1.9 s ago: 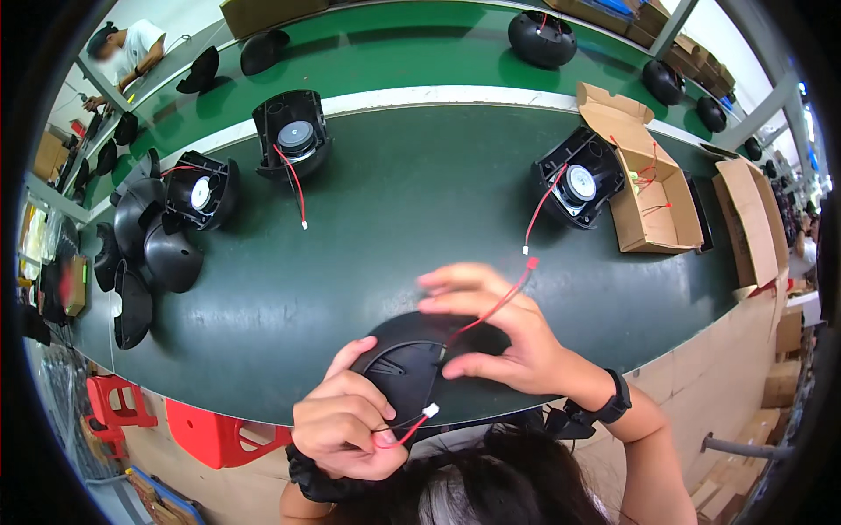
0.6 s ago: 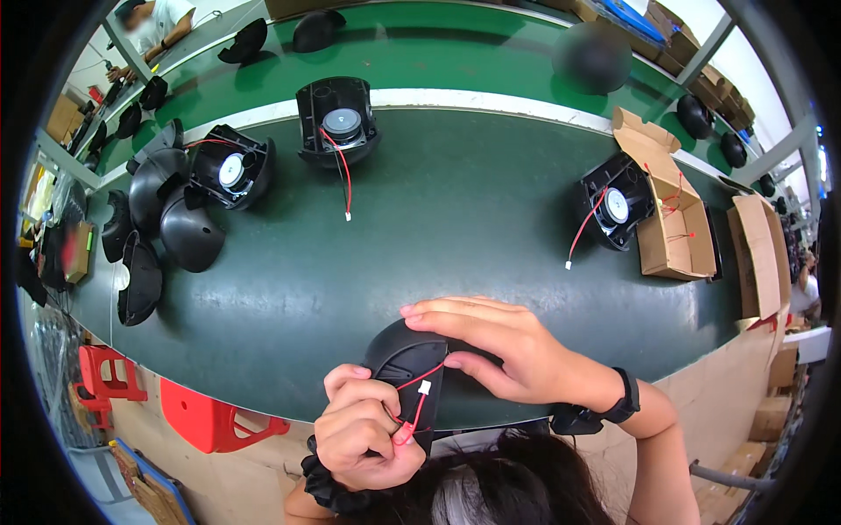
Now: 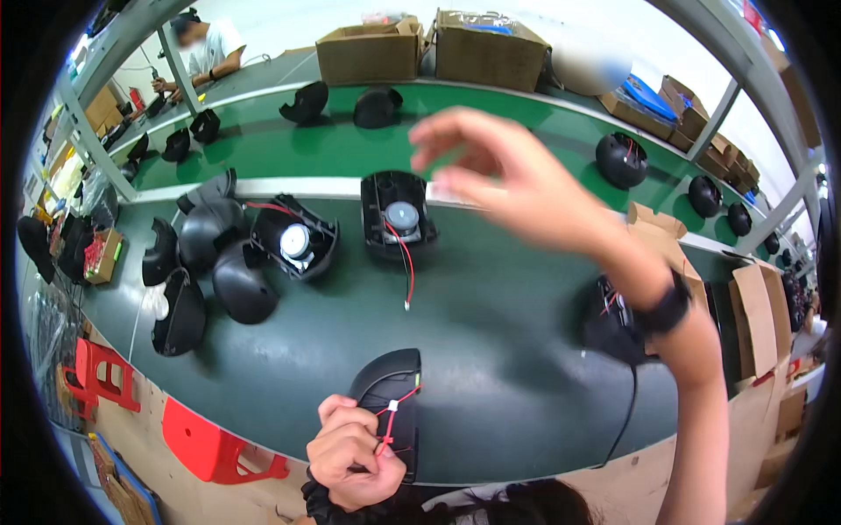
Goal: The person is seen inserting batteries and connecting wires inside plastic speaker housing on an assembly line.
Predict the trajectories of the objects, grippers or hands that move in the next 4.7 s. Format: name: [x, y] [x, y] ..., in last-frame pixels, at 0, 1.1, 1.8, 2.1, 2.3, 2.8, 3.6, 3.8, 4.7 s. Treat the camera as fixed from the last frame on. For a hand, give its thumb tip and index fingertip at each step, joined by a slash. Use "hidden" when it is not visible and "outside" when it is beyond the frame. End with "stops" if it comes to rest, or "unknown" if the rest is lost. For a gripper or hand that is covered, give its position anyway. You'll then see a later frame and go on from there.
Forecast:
black speaker housing half with wires: [392, 407] [381, 382] [411, 391] [421, 398] [428, 409] [433, 418] [444, 405] [458, 398] [433, 425]
black plastic cover shell: [377, 106] [447, 104] [476, 406] [490, 412] [492, 419] [497, 420] [503, 410] [509, 405] [488, 422]
left hand: [391, 441]/[373, 464] [353, 404]/[337, 429] [397, 425]/[385, 454] [410, 432]/[395, 456] [424, 442]/[410, 463] [426, 446]/[408, 465] [471, 476]/[435, 458] [473, 476]/[430, 455] [412, 468]/[430, 443]
right hand: [449, 210]/[423, 154] [449, 100]/[466, 88] [477, 393]/[455, 342] [499, 405]/[478, 346] [499, 411]/[477, 350] [501, 410]/[476, 351] [505, 421]/[492, 340] [499, 430]/[509, 340] [508, 455]/[426, 380]

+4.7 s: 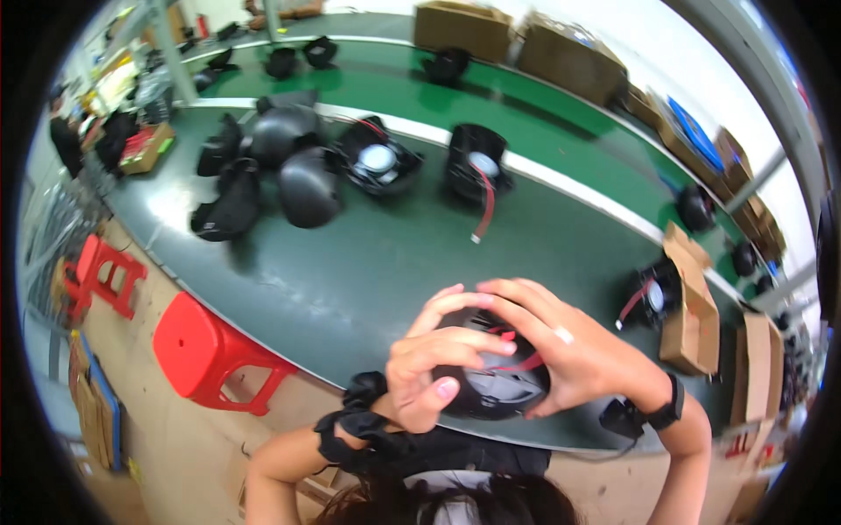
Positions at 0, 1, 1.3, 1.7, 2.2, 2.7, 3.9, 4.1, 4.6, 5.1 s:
black speaker housing half with wires: [463, 364] [546, 129] [545, 130] [652, 168] stops
black plastic cover shell: [519, 367] [546, 115] [545, 116] [562, 136] stops
cardboard box of green batteries: [145, 147] [145, 147] [145, 147] [145, 147] [145, 147] [142, 150] [146, 153] [146, 163] [173, 173] [141, 134]
green battery with red lead: hidden hidden hidden hidden hidden hidden hidden [185, 131] [204, 141] [183, 80]
left hand: [454, 382]/[475, 361] [178, 283]/[178, 272] [171, 344]/[164, 335] unknown
right hand: [531, 407]/[486, 297] [568, 147]/[580, 105] [564, 133]/[576, 98] [555, 73]/[560, 51] [547, 101]/[524, 7] [385, 93]/[406, 42] [168, 132]/[180, 133] [174, 140]/[184, 140] [194, 151]/[201, 161] [173, 103]/[188, 110]

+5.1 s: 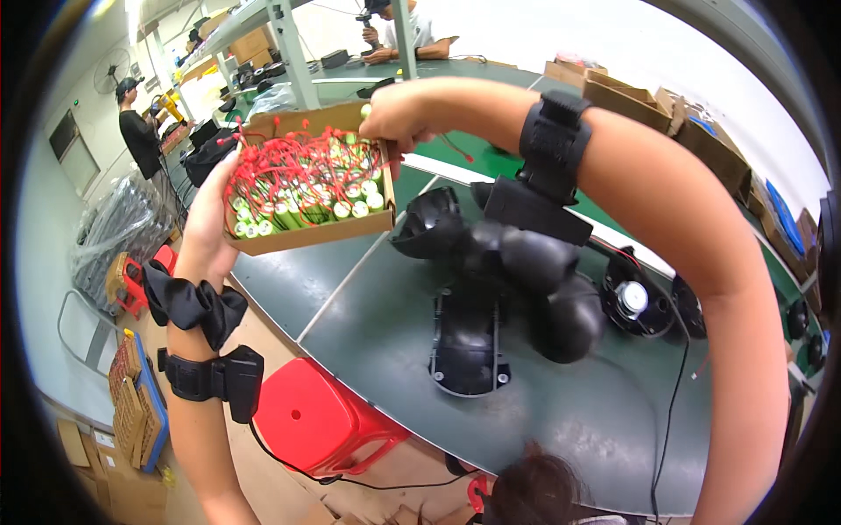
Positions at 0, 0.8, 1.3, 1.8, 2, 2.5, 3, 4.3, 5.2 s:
cardboard box of green batteries: [309, 177] [754, 477] [754, 467] [762, 464] stops
green battery with red lead: [367, 110] hidden hidden hidden [742, 471] [751, 444] stops
black speaker housing half with wires: [764, 396] [764, 396] [764, 396] [764, 396] [764, 396] [764, 396] [764, 396] [764, 396] [735, 416]
black speaker housing half with wires: [658, 179] [658, 179] [658, 179] [658, 179] [658, 179] [658, 179] [658, 179] [748, 333] [741, 347]

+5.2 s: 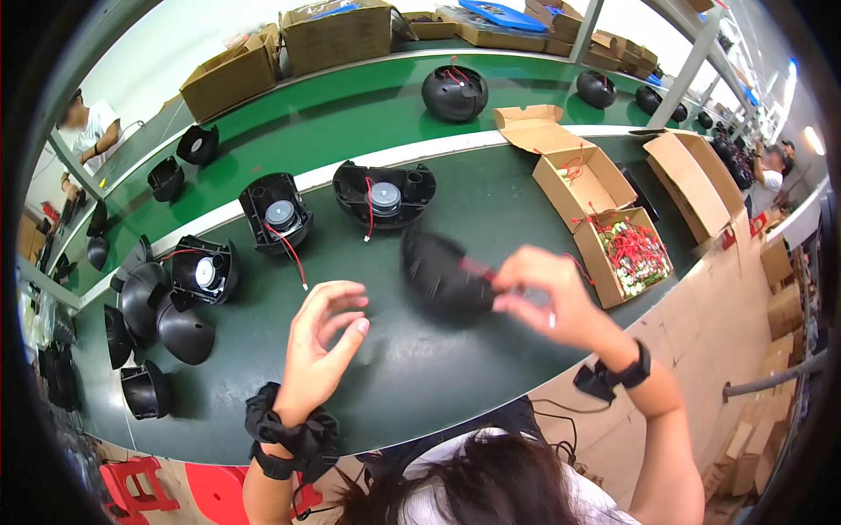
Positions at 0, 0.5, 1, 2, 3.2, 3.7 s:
green battery with red lead: [550, 268] [550, 268] [550, 268] [525, 291] [487, 316] [484, 316]
black speaker housing half with wires: [447, 273] [443, 332] [446, 329] [439, 332] [454, 336] [455, 338]
left hand: [370, 326]/[360, 285] [468, 374]/[456, 286] [461, 379]/[457, 341] [435, 361]/[408, 379] [456, 370]/[430, 388] [460, 374]/[438, 391]
right hand: [499, 307]/[503, 291] [508, 347]/[488, 360] [505, 340]/[512, 333] [536, 297]/[536, 284] [479, 332]/[483, 311] [489, 318]/[484, 323]

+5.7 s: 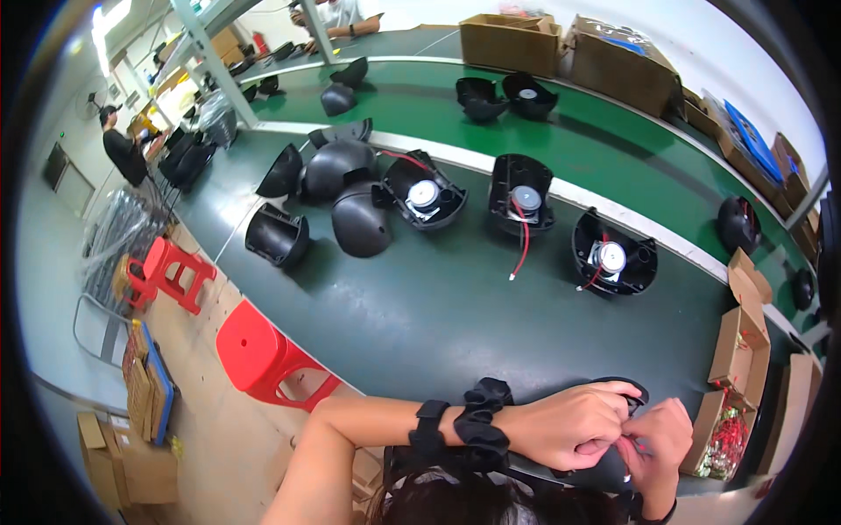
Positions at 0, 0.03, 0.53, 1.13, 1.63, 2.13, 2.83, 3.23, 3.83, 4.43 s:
green battery with red lead: hidden hidden hidden hidden hidden [600, 412] [547, 306] [540, 307] [553, 311] [591, 328]
black speaker housing half with wires: [602, 440] [600, 439] hidden hidden [554, 415] [528, 419] [494, 332] [489, 342] [509, 336] [533, 343]
black plastic cover shell: [480, 98] [480, 98] [480, 98] [480, 98] [480, 98] [480, 98] [480, 98] [522, 104] [648, 134] [671, 437]
left hand: [601, 448]/[581, 444] [603, 448]/[584, 445] [654, 432]/[654, 420] [655, 420]/[661, 411] [565, 447]/[544, 448] [554, 444]/[536, 447] [509, 337]/[486, 342] [510, 344]/[482, 347] [510, 337]/[485, 342] [559, 352]/[540, 357]
right hand: [609, 437]/[632, 428] [610, 441]/[637, 425] [652, 394]/[672, 341] [668, 371]/[673, 336] [600, 423]/[600, 381] [587, 422]/[594, 380] [651, 120]/[652, 126] [536, 113]/[546, 131] [672, 137]/[661, 121] [682, 372]/[690, 375]

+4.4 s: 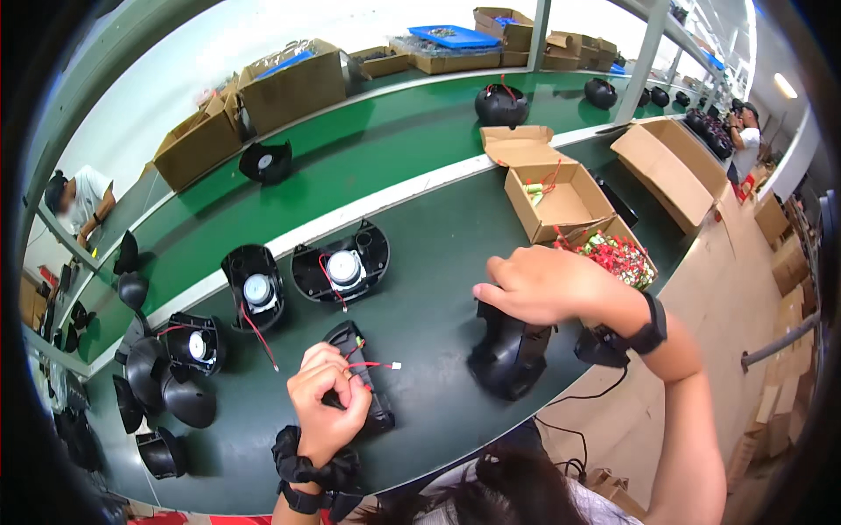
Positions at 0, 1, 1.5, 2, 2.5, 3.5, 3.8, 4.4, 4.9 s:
black speaker housing half with wires: [357, 377] [396, 377] [401, 384] [407, 388] [407, 382] [382, 144] [368, 138] stops
black plastic cover shell: [510, 349] [448, 362] [454, 369] [453, 376] [454, 367] [408, 138] [383, 124] stops
black speaker housing half with wires: [265, 163] [265, 163] [265, 163] [265, 163] [265, 163] [265, 163] [265, 163] [309, 137] [345, 384]
left hand: [357, 378]/[343, 397] [406, 387]/[386, 402] [402, 384]/[379, 401] [400, 391]/[371, 402] [382, 394]/[365, 399] [337, 380]/[339, 387] [326, 384]/[332, 384] [346, 382]/[341, 385] [356, 450]/[301, 379]
right hand: [478, 287]/[500, 274] [440, 347]/[427, 313] [445, 362]/[412, 311] [476, 400]/[384, 321] [433, 300]/[389, 326] [418, 118]/[421, 120] [330, 88]/[331, 84] [327, 122]/[322, 117] [360, 353]/[353, 344]

